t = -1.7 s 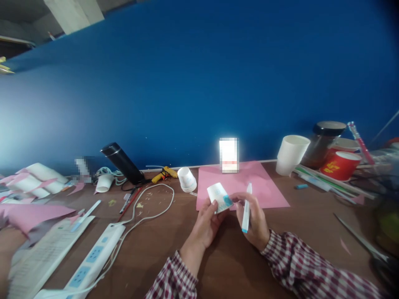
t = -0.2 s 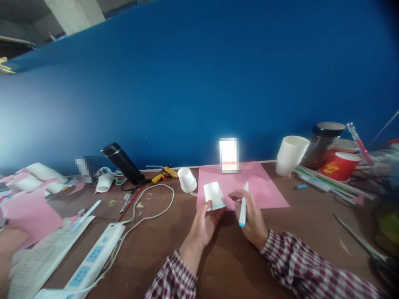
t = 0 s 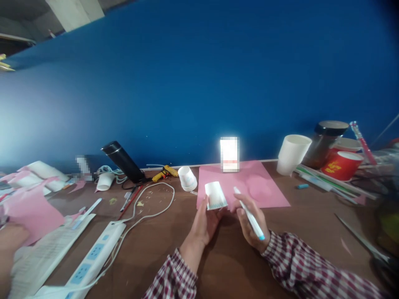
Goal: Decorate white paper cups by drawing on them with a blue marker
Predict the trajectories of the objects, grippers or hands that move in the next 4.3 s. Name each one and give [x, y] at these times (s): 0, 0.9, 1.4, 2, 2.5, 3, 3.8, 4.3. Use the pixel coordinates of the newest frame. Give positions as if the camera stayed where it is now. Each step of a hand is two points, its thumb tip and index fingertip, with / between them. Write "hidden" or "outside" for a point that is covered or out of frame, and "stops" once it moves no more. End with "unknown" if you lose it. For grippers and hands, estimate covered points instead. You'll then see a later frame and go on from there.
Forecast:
white paper cup with blue drawings: [216, 195] [220, 199] [220, 200] [221, 201] [221, 201] [221, 201] [225, 204] [225, 205]
white marker with blue end: [249, 214] [253, 214] [251, 215] [250, 213] [250, 213] [249, 213] [255, 208] [256, 204]
left hand: [209, 195]/[218, 193] [213, 197]/[225, 197] [216, 197]/[224, 198] [216, 198]/[222, 199] [218, 198]/[223, 198] [218, 199]/[222, 198] [220, 201]/[225, 198] [220, 201]/[226, 195]
right hand: [240, 207]/[234, 196] [235, 210]/[234, 207] [235, 211]/[233, 209] [235, 210]/[232, 210] [235, 210]/[233, 209] [234, 210]/[232, 209] [239, 205]/[237, 204] [241, 201]/[239, 201]

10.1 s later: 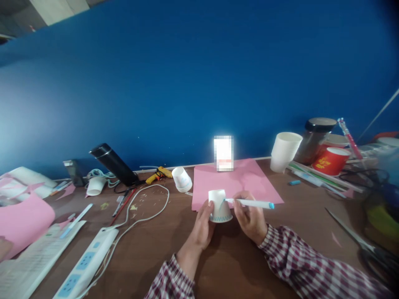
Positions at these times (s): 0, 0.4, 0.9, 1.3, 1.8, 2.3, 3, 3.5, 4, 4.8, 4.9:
white marker with blue end: [249, 203] [250, 204] [247, 210] stops
right hand: [235, 201]/[234, 202] [235, 202]/[233, 202] [231, 207]/[230, 206] stops

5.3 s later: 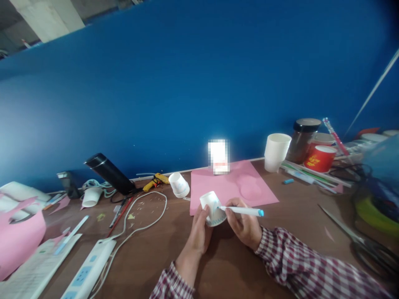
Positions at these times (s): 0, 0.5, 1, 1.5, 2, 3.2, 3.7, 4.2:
white marker with blue end: [242, 210] [243, 208] [242, 208] [242, 209] [243, 208] [243, 209] [241, 215] [239, 218]

